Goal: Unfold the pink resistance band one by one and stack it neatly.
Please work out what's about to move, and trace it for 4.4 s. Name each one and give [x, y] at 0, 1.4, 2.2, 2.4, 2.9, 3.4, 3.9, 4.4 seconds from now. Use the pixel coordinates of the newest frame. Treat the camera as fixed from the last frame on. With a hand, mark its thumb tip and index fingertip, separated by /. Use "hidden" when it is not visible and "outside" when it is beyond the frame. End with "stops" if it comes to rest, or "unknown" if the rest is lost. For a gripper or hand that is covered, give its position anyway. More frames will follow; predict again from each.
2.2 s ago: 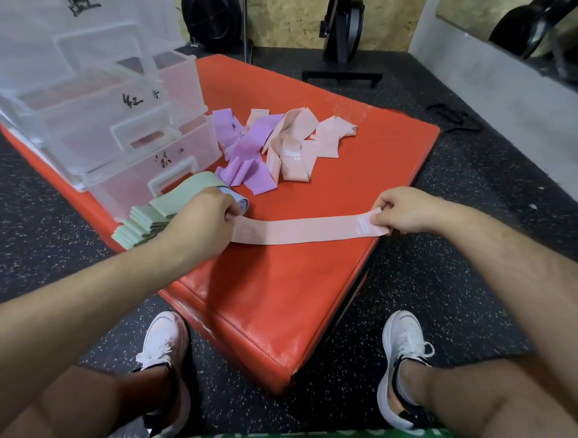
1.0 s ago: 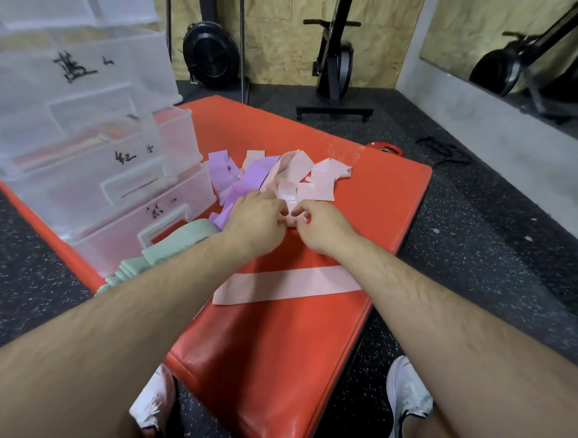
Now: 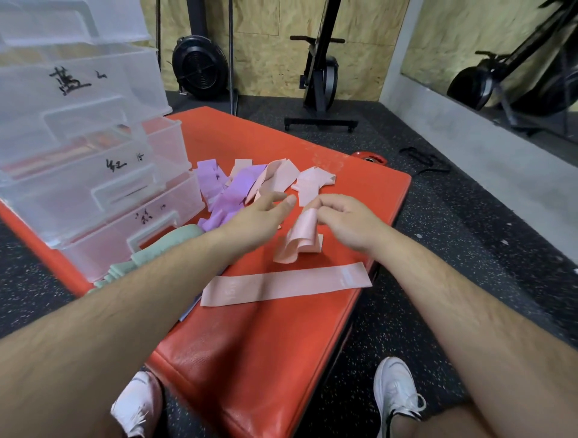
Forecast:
pink resistance band: [302, 234] [294, 260] [293, 273] [290, 273] [289, 284] stops
stack of blue resistance bands: [191, 309] [191, 309] [191, 309] [191, 309] [191, 309] [155, 286] [146, 292] [129, 259]
left hand: [298, 196]/[295, 199] [223, 270]/[232, 267] [221, 282]/[226, 288] [229, 281]/[231, 283] [243, 227]/[248, 221] [186, 255]/[188, 246] [175, 291]/[175, 288] [181, 260]/[185, 218]
right hand: [316, 215]/[310, 225] [377, 263]/[368, 258] [358, 275]/[352, 263] [356, 276]/[352, 273] [276, 230]/[272, 234] [212, 243]/[233, 250] [190, 270]/[215, 263] [173, 247]/[189, 241]

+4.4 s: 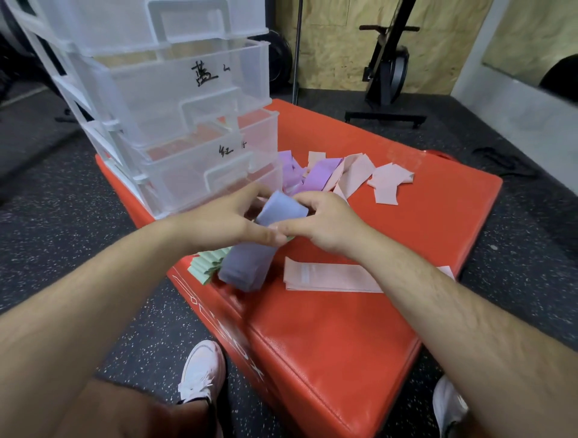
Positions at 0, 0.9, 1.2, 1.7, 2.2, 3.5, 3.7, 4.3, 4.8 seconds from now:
stack of blue resistance bands: [264, 237] [427, 197] [425, 212] [413, 207] [422, 217] stops
stack of green resistance bands: [210, 262] [210, 262] [210, 262] [210, 262] [246, 245] [248, 244] [248, 246] [254, 242] [256, 240]
left hand: [286, 243]/[283, 205] [405, 196]/[382, 182] [405, 209]/[388, 197] [404, 204]/[398, 188] [266, 222]/[265, 209] [228, 276]/[214, 244] [231, 275]/[218, 243] [245, 273]/[236, 231] [247, 281]/[230, 252]
right hand: [274, 231]/[288, 227] [432, 197]/[455, 199] [438, 216]/[456, 210] [418, 206]/[415, 192] [313, 224]/[303, 218] [272, 236]/[257, 222] [273, 232]/[253, 224] [290, 226]/[265, 216] [266, 212]/[265, 216]

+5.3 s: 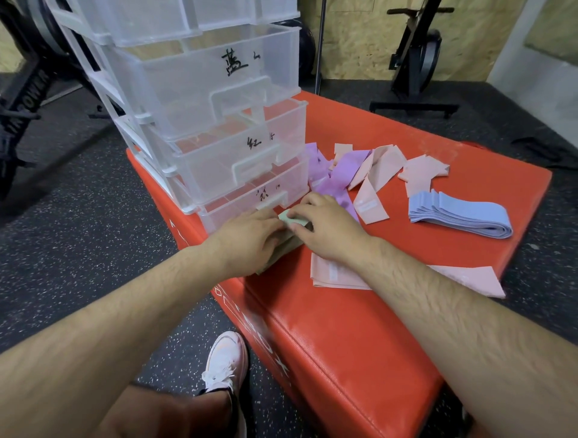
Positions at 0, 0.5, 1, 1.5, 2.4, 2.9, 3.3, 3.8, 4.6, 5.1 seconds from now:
pink resistance band: [373, 182] [373, 182] [373, 182] [391, 199] [340, 213] [379, 221] [394, 267] [392, 271] [401, 275] [389, 280]
left hand: [279, 235]/[283, 230] [312, 220]/[310, 212] [353, 218]/[353, 222] [370, 204]/[370, 209] [312, 190]/[318, 187] [307, 206]/[304, 204] [319, 250]/[324, 245] [318, 264]/[324, 256] [332, 266]/[333, 266] [360, 213]/[363, 200]
right hand: [290, 222]/[288, 213] [346, 214]/[347, 206] [388, 223]/[383, 224] [381, 222]/[369, 219] [367, 232]/[376, 228] [466, 240]/[471, 236] [493, 284]/[487, 268] [485, 276]/[476, 276] [486, 277]/[478, 276] [405, 202]/[393, 194]

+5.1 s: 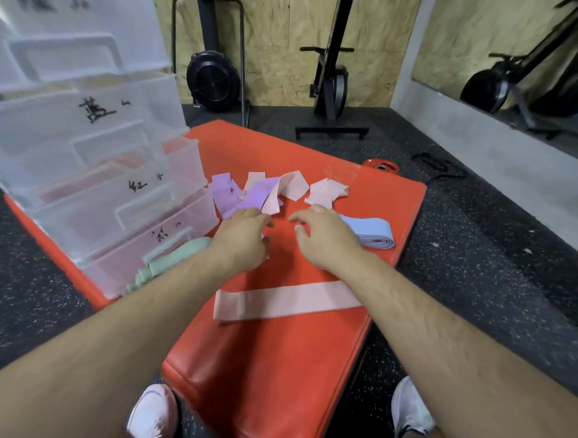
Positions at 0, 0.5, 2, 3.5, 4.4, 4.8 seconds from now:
pink resistance band: [286, 186] [286, 186] [273, 246] [300, 293] [296, 299] [296, 299]
left hand: [263, 241]/[267, 227] [273, 226]/[272, 216] [246, 219]/[239, 224] [225, 292]/[223, 293] [254, 254]/[260, 261] [291, 215]/[295, 205]
right hand: [298, 227]/[290, 220] [290, 217]/[285, 208] [264, 246]/[268, 243] [375, 283]/[374, 273] [322, 250]/[319, 254] [311, 211]/[305, 201]

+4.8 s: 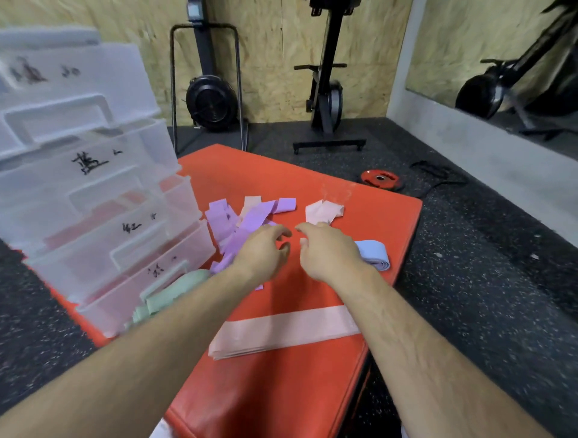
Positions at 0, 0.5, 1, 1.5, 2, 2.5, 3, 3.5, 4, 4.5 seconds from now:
pink resistance band: [323, 211] [326, 211] [311, 203] [291, 271] [286, 271] [281, 277] [284, 279] [289, 278] [299, 297] [301, 312]
left hand: [284, 243]/[289, 232] [317, 229]/[320, 223] [301, 190]/[298, 190] [267, 229]/[267, 216] [277, 248]/[270, 238] [259, 236]/[258, 241] [261, 249]/[254, 259] [233, 256]/[224, 265] [210, 278]/[200, 290] [224, 306]/[217, 316]
right hand: [303, 240]/[297, 229] [330, 236]/[328, 225] [328, 219]/[316, 198] [283, 224]/[278, 222] [288, 229]/[288, 235] [281, 244]/[279, 230] [266, 264]/[274, 274] [283, 286]/[289, 280] [366, 312]/[359, 297] [385, 301]/[384, 302]

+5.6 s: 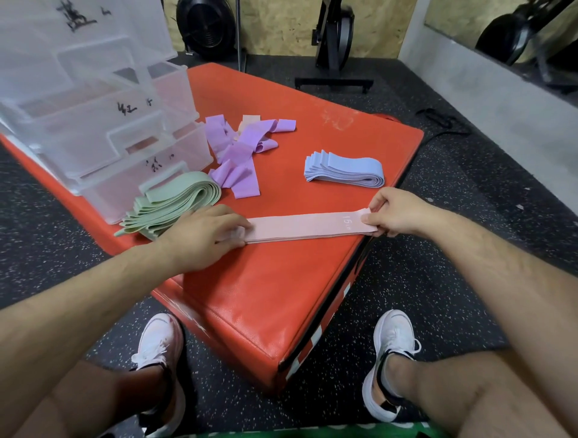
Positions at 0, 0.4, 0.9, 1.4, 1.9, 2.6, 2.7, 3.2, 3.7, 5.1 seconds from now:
pink resistance band: [303, 225] [287, 223] stops
pink resistance band: [249, 121] [249, 121] [249, 121] [249, 121] [253, 111] [261, 126] [266, 138] [266, 173] [277, 165] [280, 186]
left hand: [245, 241]/[250, 226] [263, 220]/[263, 208] [262, 147]/[261, 138] [251, 133]/[252, 138] [239, 77]/[250, 65] [249, 89]/[255, 39] [257, 113]/[254, 64] [276, 134]/[274, 114] [262, 120]/[257, 138] [208, 165]/[201, 174]
right hand: [364, 220]/[371, 212] [341, 198]/[342, 191] [282, 145]/[269, 123] [266, 130]/[261, 107] [288, 118]/[286, 97] [268, 95]/[288, 82] [274, 101]/[301, 87] [284, 129]/[280, 118] [280, 132]/[275, 144] [349, 191]/[357, 190]

